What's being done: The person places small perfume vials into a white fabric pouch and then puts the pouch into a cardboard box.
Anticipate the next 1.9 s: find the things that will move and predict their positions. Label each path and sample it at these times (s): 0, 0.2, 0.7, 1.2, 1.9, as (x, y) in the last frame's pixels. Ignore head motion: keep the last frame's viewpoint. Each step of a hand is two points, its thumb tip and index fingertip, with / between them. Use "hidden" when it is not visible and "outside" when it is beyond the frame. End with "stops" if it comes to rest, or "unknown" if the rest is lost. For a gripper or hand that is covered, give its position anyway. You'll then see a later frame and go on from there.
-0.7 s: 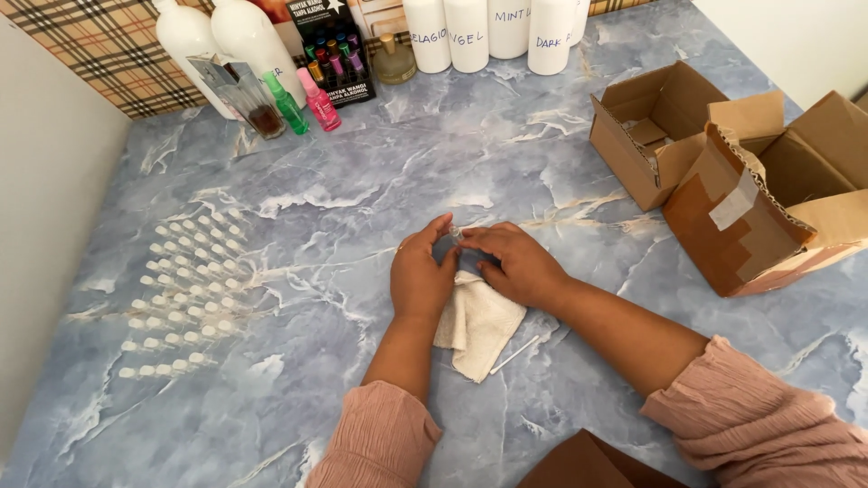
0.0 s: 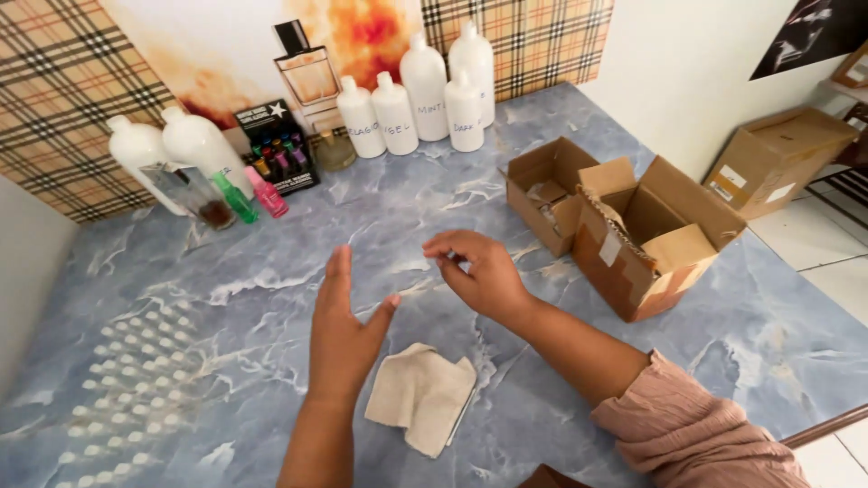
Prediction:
small clear perfume vial: (446, 253) (439, 182) hidden hidden hidden
left hand: (397, 301)/(344, 247) (447, 234)/(419, 174) (537, 169)/(541, 172) (538, 206)/(537, 205) (533, 201)/(541, 195)
right hand: (437, 258)/(427, 252) (426, 185)/(421, 180) (561, 167)/(560, 165) (568, 201)/(565, 202) (560, 198)/(547, 194)

